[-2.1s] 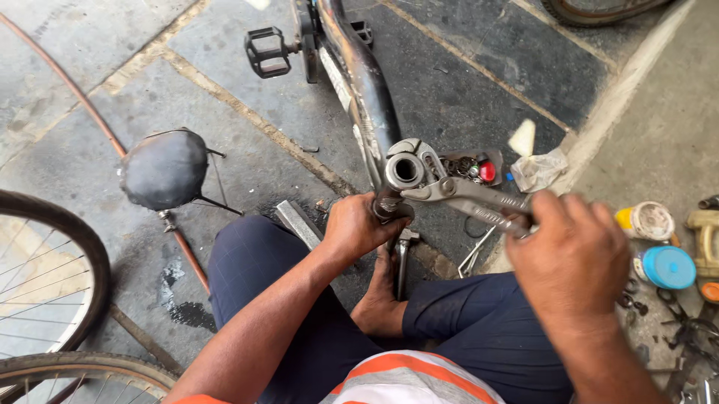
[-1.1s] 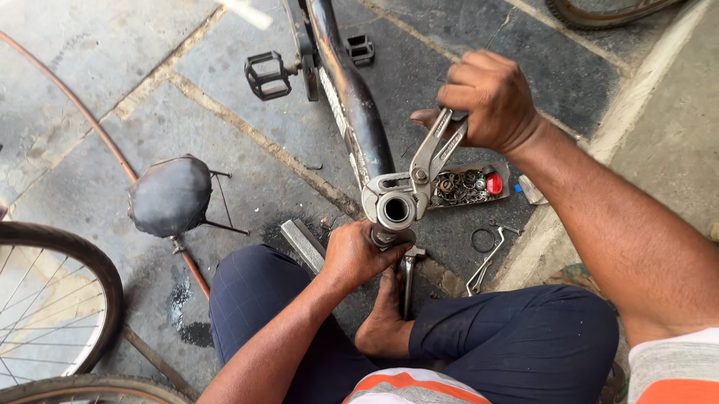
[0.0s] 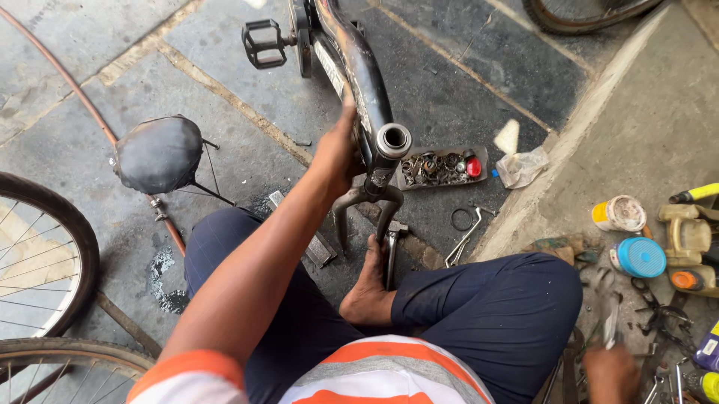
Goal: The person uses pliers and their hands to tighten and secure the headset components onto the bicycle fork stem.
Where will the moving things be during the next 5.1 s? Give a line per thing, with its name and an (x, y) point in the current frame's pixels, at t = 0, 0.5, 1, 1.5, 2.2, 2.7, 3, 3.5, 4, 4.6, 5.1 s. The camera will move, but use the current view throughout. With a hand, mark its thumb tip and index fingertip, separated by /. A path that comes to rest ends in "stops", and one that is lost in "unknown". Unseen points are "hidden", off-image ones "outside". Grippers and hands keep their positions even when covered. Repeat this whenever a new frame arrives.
silver groove-joint pliers: (610, 323) hidden hidden hidden hidden hidden hidden hidden hidden (562, 392) (647, 340)
black bicycle frame with pedals: (352, 65) (393, 38) (397, 59) (399, 66) (396, 73) (377, 69) (367, 59) (354, 72) (342, 113) (346, 150) (373, 75)
dark bicycle fork: (373, 198) (390, 172) (388, 164) (386, 188) (388, 184) (374, 184) (371, 187) (365, 199) (379, 188) (382, 204) (408, 192)
silver headset nut: (393, 139) (438, 28) hidden hidden hidden (409, 74) (400, 101) (387, 142) (315, 126) (351, 137) (386, 148)
left hand: (343, 107)/(362, 122) (376, 30)/(407, 38) (381, 16)/(406, 35) (382, 27)/(406, 50) (371, 33)/(404, 60) (357, 55)/(394, 66) (350, 66)/(388, 81) (345, 108)/(366, 125) (373, 189)/(361, 172) (354, 193)/(325, 170) (421, 164)/(399, 130)
right hand: (589, 327)/(607, 340) (429, 218)/(459, 164) (352, 268)/(361, 225) (395, 213)/(449, 164) (381, 202)/(387, 163) (383, 194)/(376, 178) (379, 198)/(374, 181) (379, 209)/(370, 191) (428, 230)/(446, 192) (551, 393)/(579, 386) (619, 339)/(617, 336)

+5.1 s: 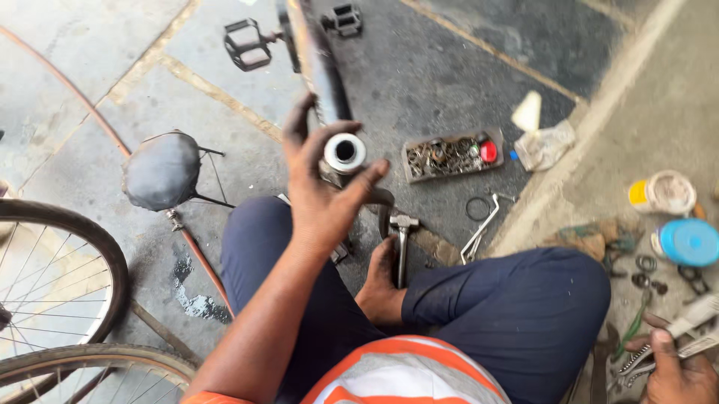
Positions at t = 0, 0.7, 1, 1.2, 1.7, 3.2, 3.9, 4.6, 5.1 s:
silver groove-joint pliers: (683, 334) (412, 140) (412, 138) (404, 147) (427, 161) (419, 119) (446, 152) (433, 166) (438, 181)
black bicycle frame with pedals: (318, 70) (291, 59) (289, 59) (286, 60) (291, 68) (319, 66) (319, 62) (312, 62) (311, 63)
dark bicycle fork: (374, 199) hidden hidden hidden hidden (363, 208) (359, 207) (351, 211) (349, 210)
silver headset nut: (345, 151) (346, 154) (348, 156) (341, 156) (354, 156) (376, 165) (387, 172) (370, 160) (376, 163)
left hand: (387, 165)/(357, 129) (391, 203)/(333, 98) (389, 193)/(348, 106) (378, 190)/(335, 104) (382, 191)/(340, 118) (369, 214)/(374, 198) (366, 218)/(373, 201) (362, 219)/(374, 202) (359, 218)/(372, 202)
right hand: (648, 333)/(647, 329) (479, 169)/(429, 98) (484, 172)/(440, 97) (464, 155)/(415, 94) (477, 166)/(513, 149) (434, 62)/(458, 49) (477, 120)/(513, 107) (497, 170)/(496, 145) (498, 191)/(516, 192)

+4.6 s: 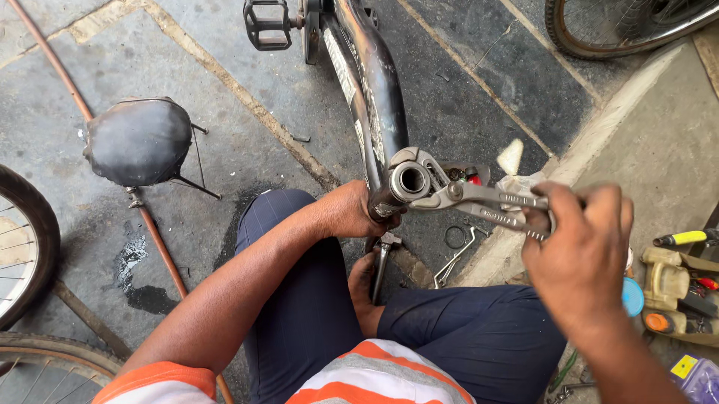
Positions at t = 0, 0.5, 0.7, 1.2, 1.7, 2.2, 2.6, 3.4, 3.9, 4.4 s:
silver groove-joint pliers: (474, 200) (473, 214) (480, 203) (446, 138) (465, 206) (461, 214) (461, 215) (467, 209) (460, 212) (462, 156)
black bicycle frame with pedals: (368, 70) (368, 71) (371, 69) (364, 68) (369, 67) (360, 77) (359, 76) (365, 80) (364, 85) (365, 68)
dark bicycle fork: (380, 227) (380, 226) (383, 221) (382, 220) (375, 241) (375, 241) (375, 241) (375, 241) (374, 235) (377, 230)
left hand: (382, 235)/(396, 219) (381, 233)/(396, 219) (384, 232)/(394, 219) (386, 230)/(395, 211) (415, 238)/(368, 153) (416, 233)/(412, 148) (417, 234)/(409, 140) (420, 225)/(413, 143) (380, 238)/(373, 205) (379, 235)/(379, 220)
right hand: (536, 216)/(542, 194) (531, 235)/(551, 239) (545, 219)/(563, 218) (455, 90)/(472, 83) (514, 237)/(529, 213) (509, 266)/(531, 215) (497, 253)/(533, 211) (534, 240)/(563, 254) (521, 243)/(545, 254) (486, 111)/(519, 100)

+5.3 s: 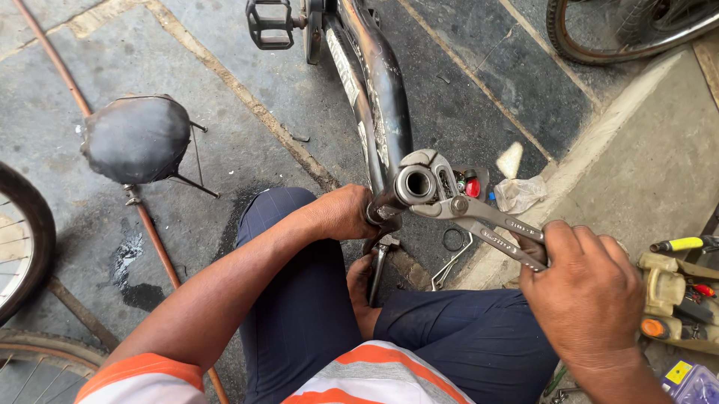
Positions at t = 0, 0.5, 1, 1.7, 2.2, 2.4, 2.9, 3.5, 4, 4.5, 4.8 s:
silver groove-joint pliers: (474, 217) (449, 142) (465, 212) (455, 141) (466, 214) (477, 201) (471, 152) (479, 211) (463, 157) (462, 233) (457, 208)
black bicycle frame with pedals: (370, 73) (368, 67) (363, 72) (369, 62) (365, 69) (364, 58) (366, 61) (363, 58) (360, 61) (360, 73) (356, 71)
dark bicycle fork: (379, 232) (380, 227) (375, 229) (379, 223) (374, 228) (373, 219) (376, 217) (373, 223) (371, 216) (378, 275) (378, 275)
silver headset nut: (417, 184) (413, 196) (405, 182) (416, 193) (407, 181) (413, 181) (414, 182) (415, 188) (409, 184) (403, 177) (401, 178)
left hand: (383, 236)/(374, 225) (378, 237)/(371, 225) (384, 230)/(376, 219) (382, 236)/(380, 221) (388, 230)/(378, 217) (382, 231)/(380, 215) (378, 232)/(374, 217) (377, 236)/(373, 220) (378, 230)/(379, 214) (389, 241)/(341, 158) (419, 234)/(392, 128)
right hand: (533, 257)/(551, 251) (449, 93)/(472, 70) (519, 248)/(536, 231) (454, 96)/(480, 75) (514, 256)/(532, 240) (529, 227)/(545, 220) (496, 118)/(512, 104) (540, 244)/(558, 229) (494, 118)/(504, 106) (504, 267)/(520, 237) (500, 251)/(515, 206)

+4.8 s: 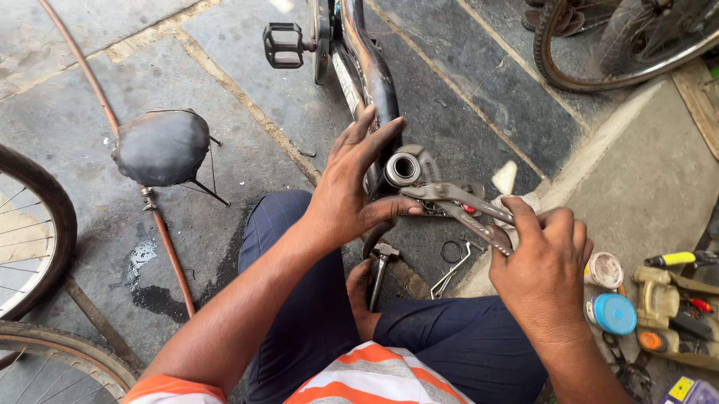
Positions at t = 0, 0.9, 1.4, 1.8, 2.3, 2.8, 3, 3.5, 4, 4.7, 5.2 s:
silver groove-joint pliers: (455, 202) (458, 197) (452, 208) (453, 212) (460, 163) (460, 163) (453, 196) (460, 211) (464, 210) (457, 209) (458, 208)
black bicycle frame with pedals: (366, 76) (372, 74) (373, 81) (373, 90) (371, 79) (367, 72) (367, 80) (372, 78) (372, 78) (371, 81) (374, 84)
dark bicycle fork: (377, 229) (377, 229) (377, 229) (377, 229) (373, 214) (370, 209) (370, 214) (372, 217) (373, 218) (373, 222) (376, 224)
silver headset nut: (403, 168) (408, 165) (409, 167) (407, 173) (410, 189) (406, 179) (402, 176) (418, 191) (417, 184) stops
left hand: (418, 217)/(396, 121) (429, 208)/(416, 126) (419, 208)/(417, 134) (386, 225)/(349, 168) (379, 238)/(373, 221) (382, 225)/(374, 212) (382, 226)/(372, 215) (382, 234)/(376, 221) stops
right hand: (494, 242)/(508, 199) (510, 227)/(526, 209) (486, 276)/(516, 250) (500, 266)/(519, 261) (508, 141)/(503, 127) (515, 159)/(511, 138) (503, 233)/(517, 212) (501, 250)/(518, 215) (494, 252)/(517, 214) (497, 256)/(518, 220) (496, 254)/(517, 211)

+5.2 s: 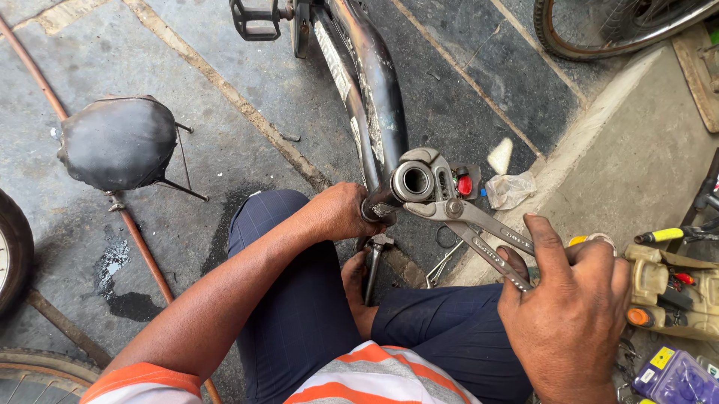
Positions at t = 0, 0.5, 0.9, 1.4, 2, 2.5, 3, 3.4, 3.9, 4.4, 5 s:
silver groove-joint pliers: (467, 221) (468, 219) (478, 197) (440, 148) (415, 230) (408, 236) (406, 251) stops
black bicycle frame with pedals: (364, 70) (365, 71) (363, 62) (351, 57) (376, 64) (376, 63) (365, 64) (375, 63) stops
dark bicycle fork: (372, 229) (373, 230) (372, 225) (369, 222) (399, 240) (389, 229) (381, 221) (384, 212) (331, 228) stops
silver headset nut: (413, 181) (413, 181) (413, 188) (401, 183) (410, 178) (413, 175) (421, 167) (426, 170) (437, 169) hidden hidden
left hand: (381, 232)/(366, 217) (381, 234)/(365, 217) (378, 235)/(375, 217) (378, 236)/(359, 214) (428, 209)/(445, 143) (434, 200)/(425, 149) (411, 238)/(367, 193) (411, 212)/(389, 204) (408, 211)/(391, 200) (411, 211)/(395, 200) (413, 207)/(396, 195)
right hand: (505, 265)/(529, 220) (508, 266)/(533, 225) (533, 216)/(538, 182) (449, 130)/(454, 108) (412, 256)/(427, 237) (411, 257)/(416, 246) (402, 206)/(425, 167) (425, 213)/(414, 170) (474, 183)/(473, 160) (452, 163)/(463, 154) (461, 184)/(461, 159)

